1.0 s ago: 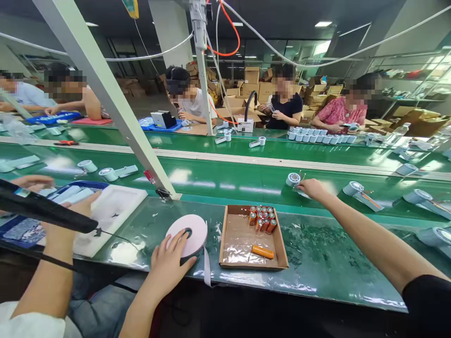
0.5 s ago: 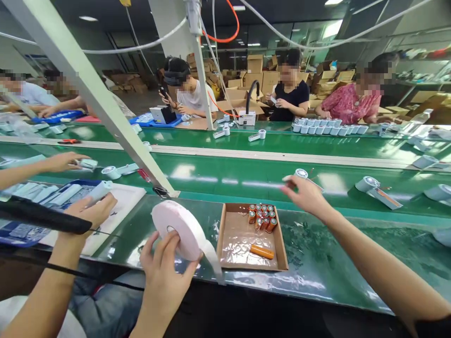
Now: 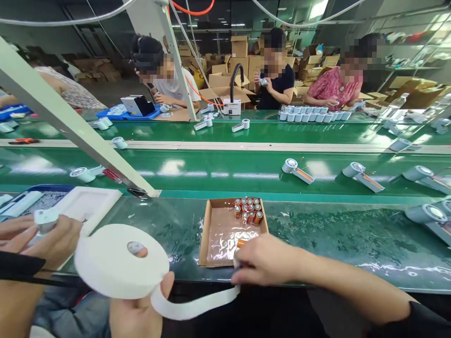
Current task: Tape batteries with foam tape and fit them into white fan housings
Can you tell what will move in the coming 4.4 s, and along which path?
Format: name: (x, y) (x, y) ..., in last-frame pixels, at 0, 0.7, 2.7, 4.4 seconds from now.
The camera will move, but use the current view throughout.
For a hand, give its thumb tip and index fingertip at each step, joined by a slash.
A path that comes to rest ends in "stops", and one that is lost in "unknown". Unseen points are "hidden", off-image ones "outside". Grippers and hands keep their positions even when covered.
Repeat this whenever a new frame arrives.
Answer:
white foam tape roll: (123, 259) (204, 242) (167, 235) (167, 235)
orange cylindrical battery: (243, 244) (248, 228) hidden (305, 210)
left hand: (177, 271)/(160, 258) (204, 267)/(216, 247) (149, 259)/(150, 254) (149, 258)/(152, 253)
right hand: (235, 282)/(244, 269) (252, 239)/(248, 230) unknown

